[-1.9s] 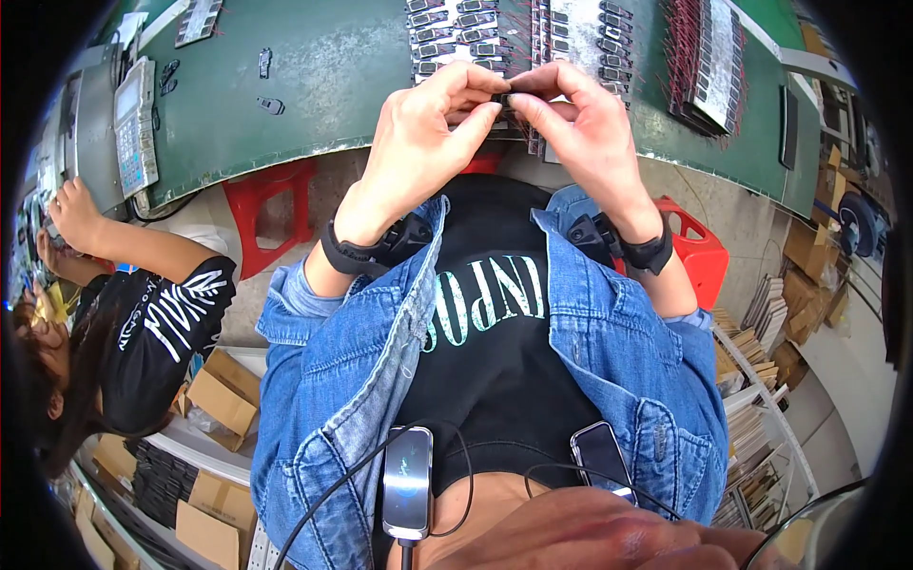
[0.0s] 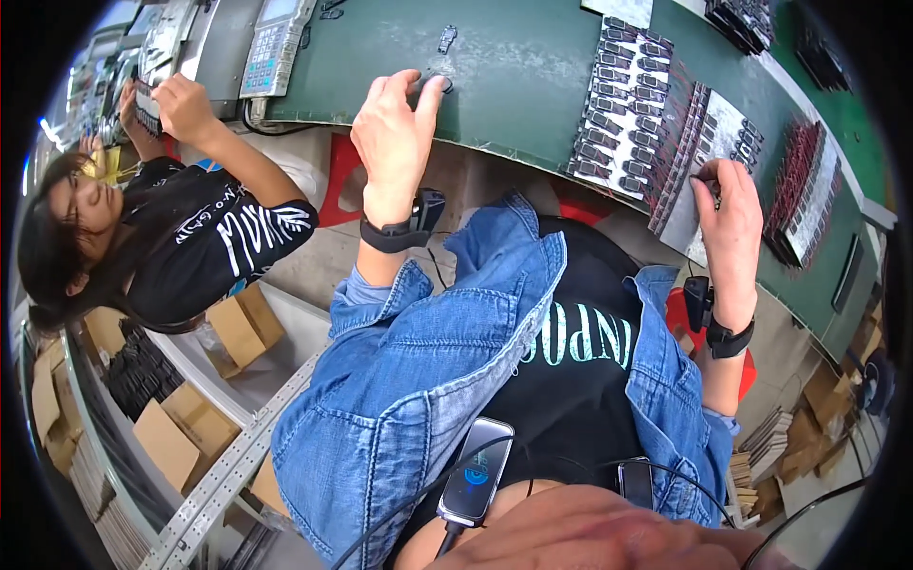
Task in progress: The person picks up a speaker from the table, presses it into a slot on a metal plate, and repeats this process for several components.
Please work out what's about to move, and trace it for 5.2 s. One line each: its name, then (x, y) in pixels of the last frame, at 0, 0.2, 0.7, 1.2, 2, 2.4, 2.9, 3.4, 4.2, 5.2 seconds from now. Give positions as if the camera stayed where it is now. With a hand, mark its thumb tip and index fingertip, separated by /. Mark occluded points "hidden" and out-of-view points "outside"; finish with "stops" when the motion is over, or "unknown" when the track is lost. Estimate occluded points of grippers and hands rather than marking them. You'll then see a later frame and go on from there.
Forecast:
black plastic speaker housing: (439, 84) (447, 71) (483, 86) (488, 85) (648, 145) (645, 159) (646, 170) (653, 171) (671, 190) (772, 242)
small wired speaker: (709, 185) (699, 170) (683, 184) (680, 176) (658, 144) (646, 158) (644, 170) (649, 170) hidden hidden
left hand: (438, 84)/(425, 79) (451, 81)/(434, 74) (479, 99)/(470, 87) (497, 97)/(485, 80) (625, 161)/(633, 132) (627, 169)/(636, 141) (632, 172)/(640, 152) (633, 167)/(637, 157) (651, 185)/(649, 173) (657, 156)/(660, 145)
right hand: (703, 181)/(707, 165) (698, 185)/(704, 164) (693, 191)/(692, 168) (686, 186)/(687, 172) (664, 165)/(665, 148) (654, 166)/(652, 154) (649, 173)/(653, 149) (654, 187)/(658, 156) (671, 199)/(672, 182) (767, 245)/(774, 231)

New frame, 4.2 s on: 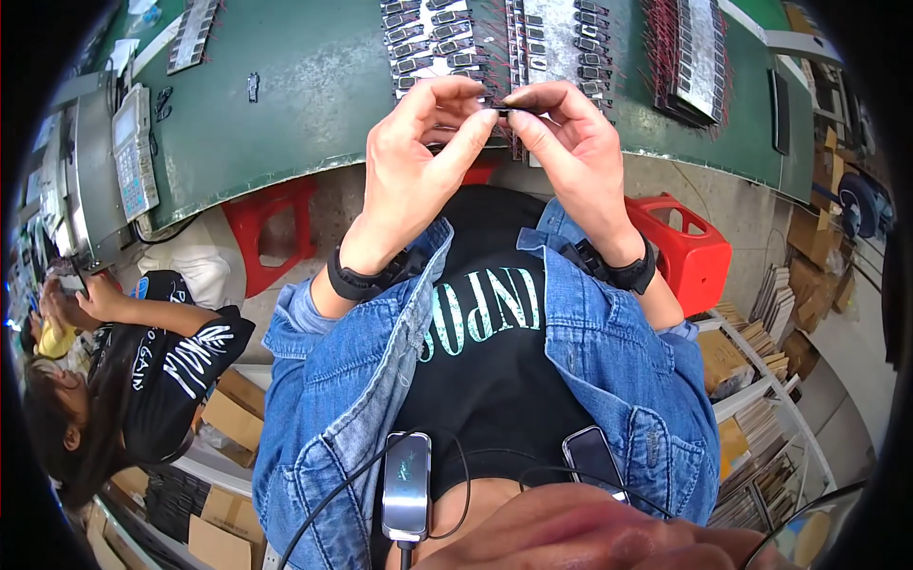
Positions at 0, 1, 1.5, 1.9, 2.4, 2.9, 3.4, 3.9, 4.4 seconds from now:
black plastic speaker housing: (501, 110) (650, 105) (639, 169) (637, 166) (635, 163) (633, 175) (601, 162) stops
left hand: (484, 116)/(477, 106) (464, 85)/(461, 73) outside outside outside outside (141, 189)/(133, 189) (153, 187)/(137, 180) (148, 175)/(140, 168)
right hand: (515, 119)/(510, 101) (654, 113)/(654, 94) (652, 173)/(650, 162) unknown

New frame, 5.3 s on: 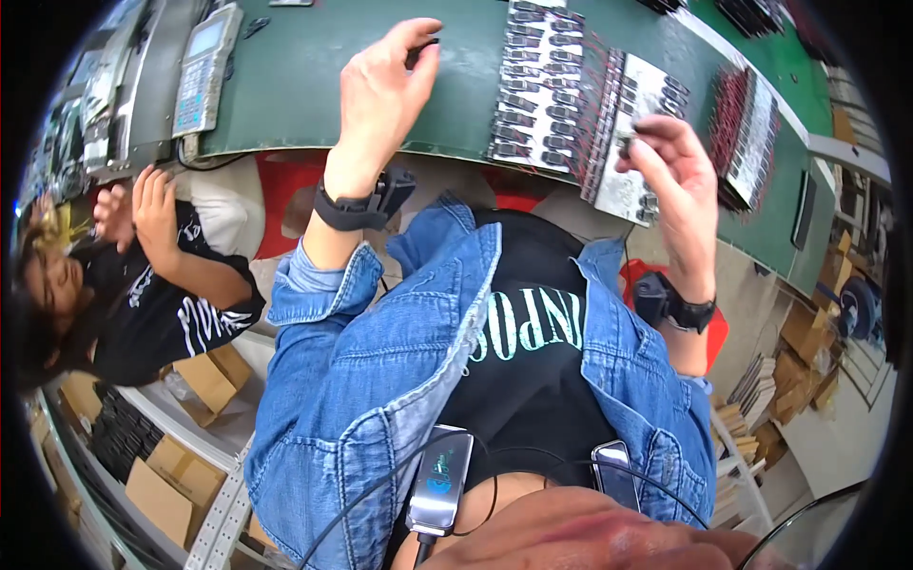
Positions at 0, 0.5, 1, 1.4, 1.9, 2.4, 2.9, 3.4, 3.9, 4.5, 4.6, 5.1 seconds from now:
black plastic speaker housing: (646, 215) (646, 215) (646, 215) (646, 215) (646, 215) (646, 215) (646, 215) (646, 215) (646, 215) (646, 215) (646, 215) (629, 207)
black plastic speaker housing: (419, 51) (579, 127) (567, 148) (567, 142) (576, 140) (576, 141) (574, 145) (577, 146) (573, 157) (628, 224) (618, 198) (606, 161)
small wired speaker: (626, 144) (597, 137) (583, 167) (584, 152) (590, 145) (589, 145) (584, 148) (587, 149) (607, 172) (628, 198) (631, 202) (622, 166)
left hand: (440, 52)/(436, 37) (587, 107)/(606, 104) (558, 146)/(574, 132) (556, 134)/(563, 117) (558, 138)/(570, 125) (557, 141)/(565, 130) (556, 144)/(566, 134) (559, 147)/(569, 135) (555, 158)/(556, 145) (599, 213)/(596, 203) (585, 197)/(582, 187) (571, 151)/(569, 139)
right hand: (638, 145)/(633, 131) (589, 144)/(585, 125) (578, 174)/(574, 157) (591, 155)/(588, 138) (589, 146)/(588, 133) (588, 146)/(587, 138) (583, 148)/(582, 139) (586, 148)/(582, 129) (575, 161)/(575, 140) (628, 236)/(636, 218) (651, 236)/(660, 222) (635, 218)/(640, 207)

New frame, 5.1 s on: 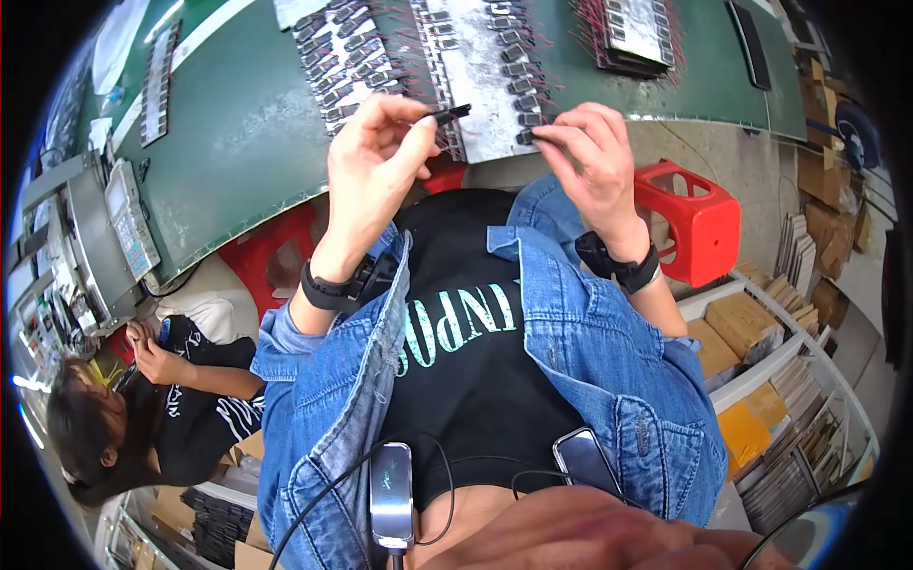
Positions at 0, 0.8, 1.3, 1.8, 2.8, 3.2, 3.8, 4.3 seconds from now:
black plastic speaker housing: (451, 113) outside hidden hidden hidden outside stops
black plastic speaker housing: hidden hidden hidden hidden (223, 133) (266, 109) (373, 71) (401, 85)
small wired speaker: (455, 111) outside hidden hidden hidden outside stops
small wired speaker: hidden hidden hidden hidden (462, 64) (457, 98) (398, 97) (406, 85)
left hand: (426, 120)/(421, 109) outside (271, 72)/(265, 67) (178, 150)/(156, 150) (216, 136)/(211, 122) (219, 123)/(217, 117) (352, 78)/(355, 61) (385, 92)/(386, 79)
right hand: (550, 143)/(545, 130) (515, 53)/(506, 38) (461, 18)/(459, 10) (454, 12)/outside (456, 62)/(443, 55) (468, 97)/(451, 89) (416, 101)/(410, 84) (423, 90)/(418, 75)

